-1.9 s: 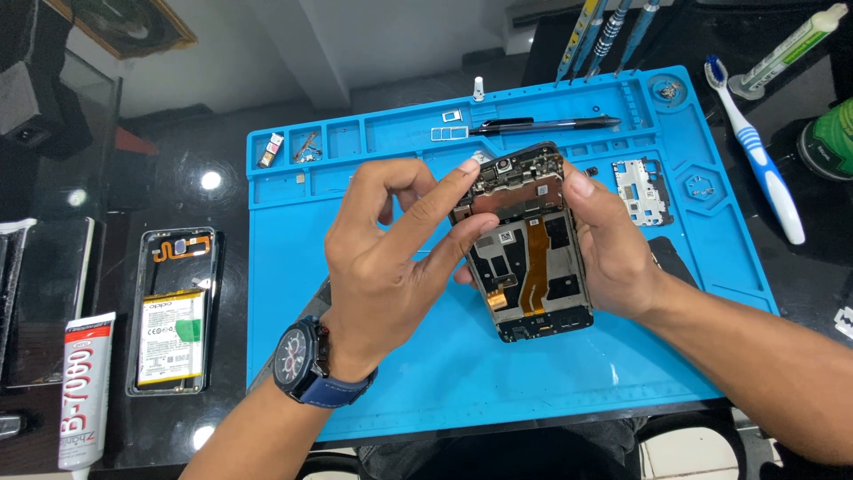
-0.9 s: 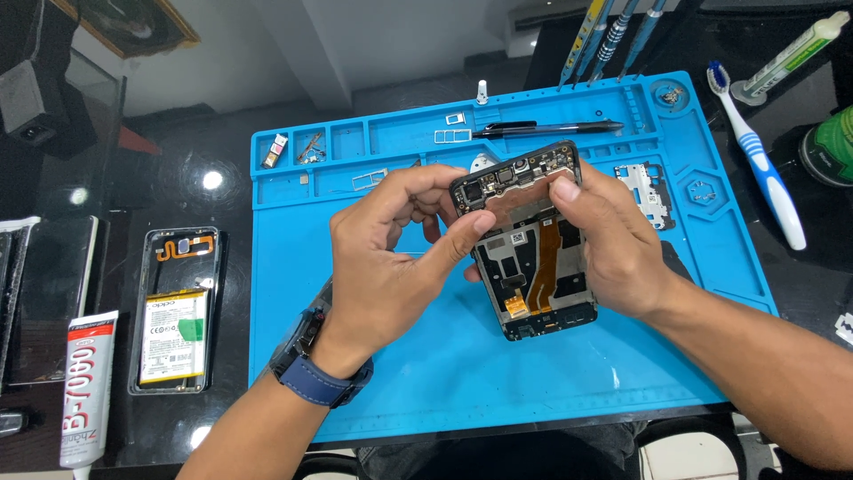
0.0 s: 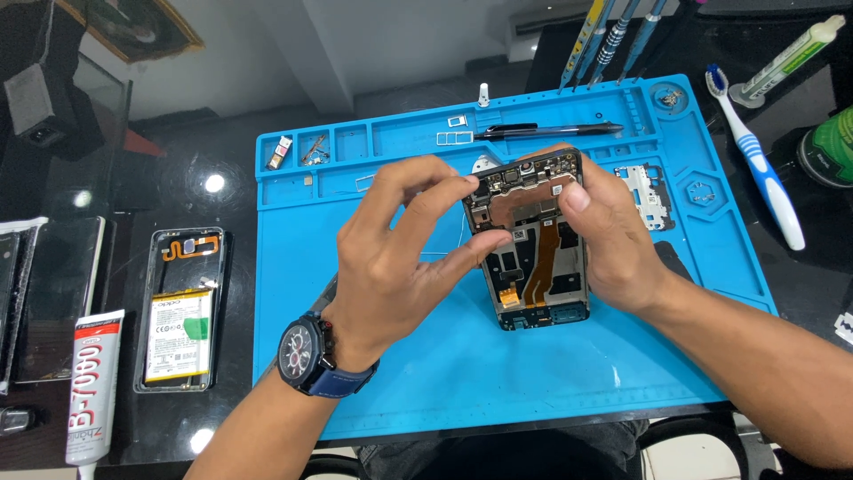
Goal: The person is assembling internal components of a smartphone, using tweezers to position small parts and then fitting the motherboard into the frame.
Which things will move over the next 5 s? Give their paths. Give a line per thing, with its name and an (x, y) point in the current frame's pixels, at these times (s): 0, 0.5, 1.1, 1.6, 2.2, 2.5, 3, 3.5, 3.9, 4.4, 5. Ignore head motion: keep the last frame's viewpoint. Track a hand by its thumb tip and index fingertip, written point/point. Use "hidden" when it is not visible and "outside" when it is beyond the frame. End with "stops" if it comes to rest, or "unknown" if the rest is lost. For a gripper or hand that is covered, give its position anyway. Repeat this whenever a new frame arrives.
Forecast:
black smartphone frame with orange flex cables: (530, 241) (532, 243) (532, 246) (522, 231) (522, 233) (522, 234) (520, 234) (521, 235) (508, 242) (511, 253) (460, 212)
phone motherboard with copper shield: (525, 196) (528, 201) (522, 209) (515, 191) (512, 191) (511, 192) (511, 191) (516, 194) (510, 205) (519, 221) (456, 177)
left hand: (503, 240)/(468, 185) (506, 242)/(479, 188) (495, 238)/(480, 189) (495, 228)/(470, 179) (492, 224)/(468, 204) (489, 218)/(466, 204) (491, 223)/(470, 200) (496, 234)/(464, 186) (481, 230)/(469, 204) (489, 252)/(468, 221) (399, 183)/(389, 163)
right hand: (562, 190)/(508, 177) (562, 184)/(516, 182) (558, 202)/(515, 188) (568, 178)/(523, 146) (571, 184)/(546, 134) (570, 188)/(545, 139) (560, 186)/(546, 138) (557, 186)/(555, 148) (557, 191)/(559, 165) (558, 215)/(575, 182) outside/(718, 62)

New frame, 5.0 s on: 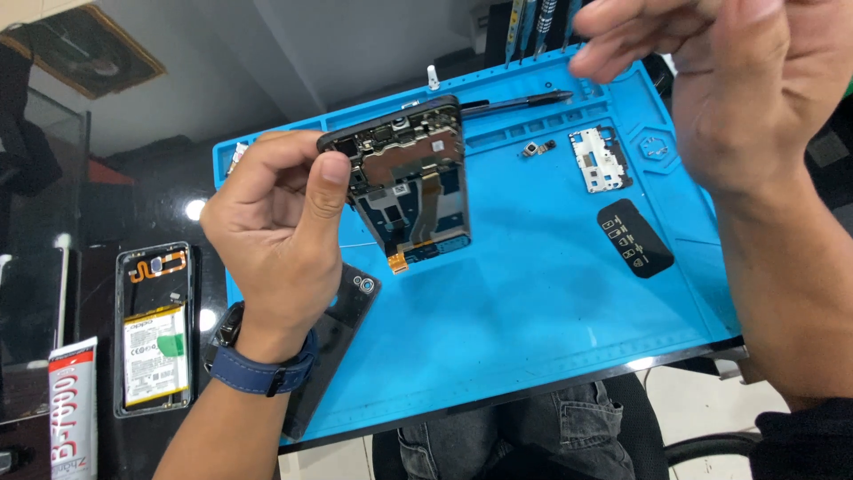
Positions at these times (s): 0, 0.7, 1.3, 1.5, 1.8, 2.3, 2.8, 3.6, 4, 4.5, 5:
black smartphone frame with orange flex cables: (405, 187) (435, 206) (442, 206) (440, 206) (458, 189) (474, 207) (476, 243) (474, 236) (465, 224) (473, 225) (461, 204)
phone motherboard with copper shield: (396, 152) (434, 170) (444, 167) (442, 169) (459, 188) (472, 215) (469, 195) (480, 161) (479, 157) (488, 154) (488, 138)
left hand: (335, 162)/(328, 146) (379, 181)/(379, 160) (392, 197)/(393, 144) (396, 198)/(391, 149) (412, 220)/(405, 182) (420, 234)/(413, 202) (428, 224)/(457, 192) (382, 202)/(450, 170) (401, 201)/(450, 154) (406, 201)/(452, 165) (370, 176)/(445, 161)
right hand: (748, 2)/(627, 2) (499, 156)/(492, 112) (495, 153)/(509, 112) (495, 159)/(500, 95) (506, 174)/(504, 142) (517, 210)/(506, 180) (501, 167)/(486, 160) (508, 144)/(494, 134) (508, 141)/(501, 125) (514, 143)/(511, 121) (521, 128)/(523, 116)

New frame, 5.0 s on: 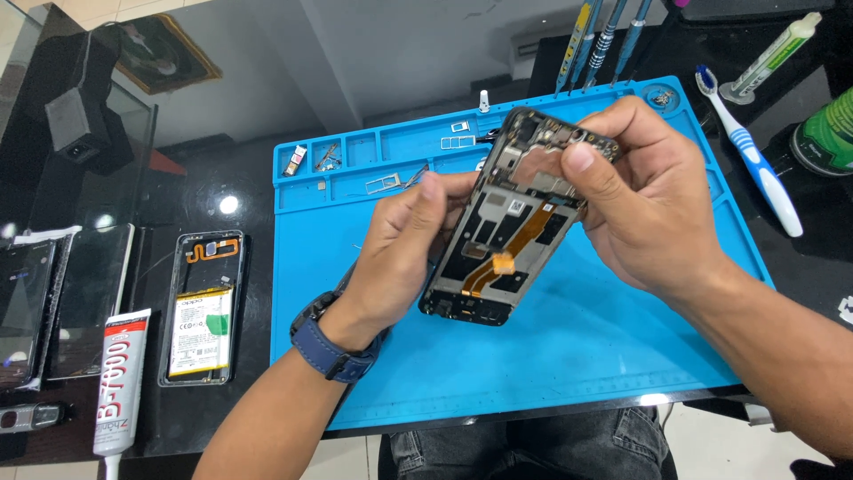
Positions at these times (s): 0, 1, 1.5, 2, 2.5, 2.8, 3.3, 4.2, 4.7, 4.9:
black smartphone frame with orange flex cables: (512, 220) (510, 231) (506, 231) (507, 222) (508, 238) (512, 242) (508, 252) (494, 275) (487, 281) (490, 283)
phone motherboard with copper shield: (544, 163) (539, 217) (522, 220) (509, 186) (510, 212) (511, 209) (504, 203) (487, 212) (480, 223) (481, 224)
left hand: (435, 186)/(499, 180) (502, 234)/(497, 211) (502, 229)/(492, 210) (467, 214)/(479, 168) (463, 214)/(480, 192) (475, 222)/(488, 193) (478, 211)/(475, 216) (472, 216)/(476, 211) (492, 230)/(480, 226) (490, 231)/(487, 225)
right hand: (576, 156)/(578, 145) (521, 224)/(515, 207) (531, 206)/(516, 201) (551, 183)/(536, 180) (567, 191)/(534, 192) (565, 174)/(544, 193) (546, 184)/(525, 197) (542, 210)/(505, 212) (528, 229)/(503, 222) (532, 231)/(512, 224)

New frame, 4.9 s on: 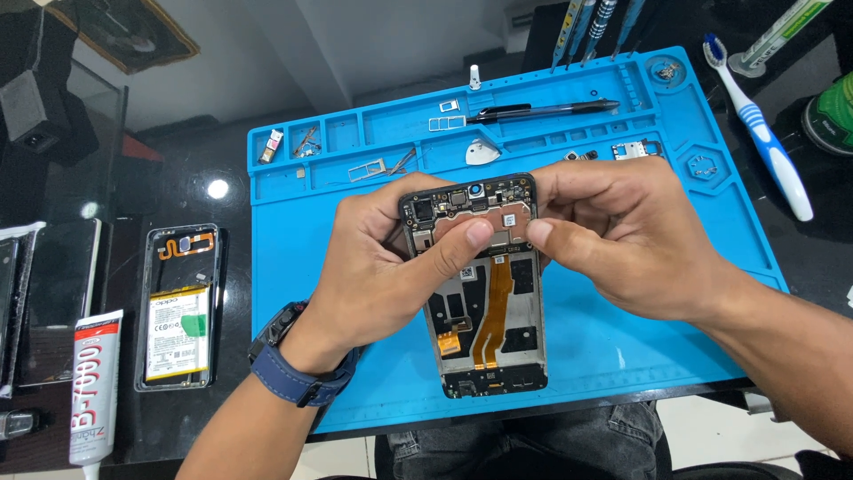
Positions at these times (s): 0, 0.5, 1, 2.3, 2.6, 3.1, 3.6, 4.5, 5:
black smartphone frame with orange flex cables: (481, 285) (480, 283) (486, 268) (484, 281) (481, 278) (478, 281) (476, 290) (509, 271) (547, 207)
phone motherboard with copper shield: (471, 220) (470, 224) (482, 203) (472, 226) (468, 222) (465, 220) (460, 223) (471, 229) (525, 156)
left hand: (480, 229)/(477, 221) (482, 231)/(477, 224) (393, 212)/(470, 195) (487, 229)/(463, 254) (484, 226)/(464, 249) (481, 224)/(463, 245) (469, 220)/(438, 255) (495, 228)/(493, 228) (461, 207)/(444, 151)
right hand: (527, 225)/(505, 218) (535, 224)/(506, 211) (549, 196)/(527, 193) (534, 220)/(521, 216) (535, 222)/(511, 209) (518, 222)/(520, 224) (552, 225)/(519, 195) (523, 213)/(534, 219) (567, 118)/(572, 138)

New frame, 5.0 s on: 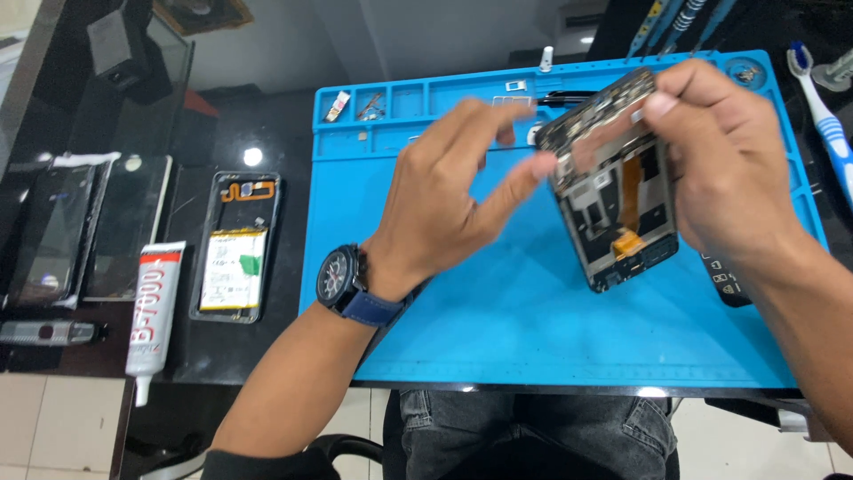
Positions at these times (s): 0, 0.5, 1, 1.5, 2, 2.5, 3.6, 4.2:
black smartphone frame with orange flex cables: (614, 187) (611, 186) (601, 206) (559, 305) (549, 296) (543, 279) (578, 224) (565, 229)
phone motherboard with copper shield: (600, 133) (593, 134) (576, 179) (527, 300) (507, 298) (498, 276) (535, 178) (519, 173)
left hand: (544, 166)/(532, 111) (300, 225)/(284, 245) outside/(433, 380) (515, 316)/(516, 277) (530, 310)/(526, 274) (507, 284)/(501, 236) (548, 206)/(541, 129) (525, 203)/(542, 137)
right hand: (651, 98)/(653, 119) (637, 91)/(624, 112) (624, 152)/(643, 147) (552, 306)/(524, 268) (551, 298)/(524, 280) (548, 280)/(537, 217) (574, 186)/(580, 148) (565, 199)/(543, 189)

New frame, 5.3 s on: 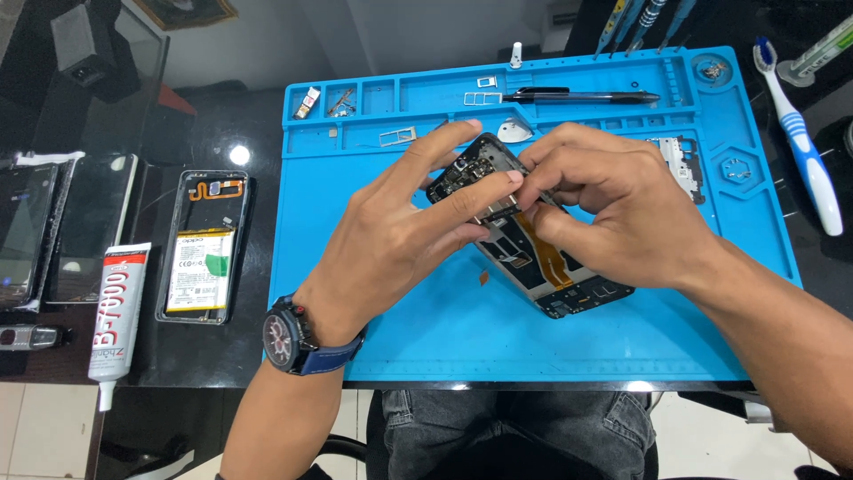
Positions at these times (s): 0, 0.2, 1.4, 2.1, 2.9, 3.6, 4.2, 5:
black smartphone frame with orange flex cables: (525, 229) (526, 234) (516, 238) (512, 240) (513, 243) (519, 254) (516, 254) (524, 212)
phone motherboard with copper shield: (476, 184) (474, 186) (473, 197) (467, 205) (470, 207) (468, 217) (477, 220) (488, 168)
left hand: (485, 226)/(506, 180) (487, 222)/(502, 176) (489, 233)/(491, 181) (470, 215)/(489, 196) (478, 214)/(487, 186) (482, 233)/(487, 166) (491, 244)/(482, 159) (486, 216)/(451, 164)
right hand: (529, 204)/(520, 210) (527, 205)/(517, 207) (516, 214)/(515, 212) (518, 216)/(518, 210) (515, 220)/(511, 217) (511, 236)/(513, 185) (522, 215)/(506, 210) (551, 172)/(528, 161)

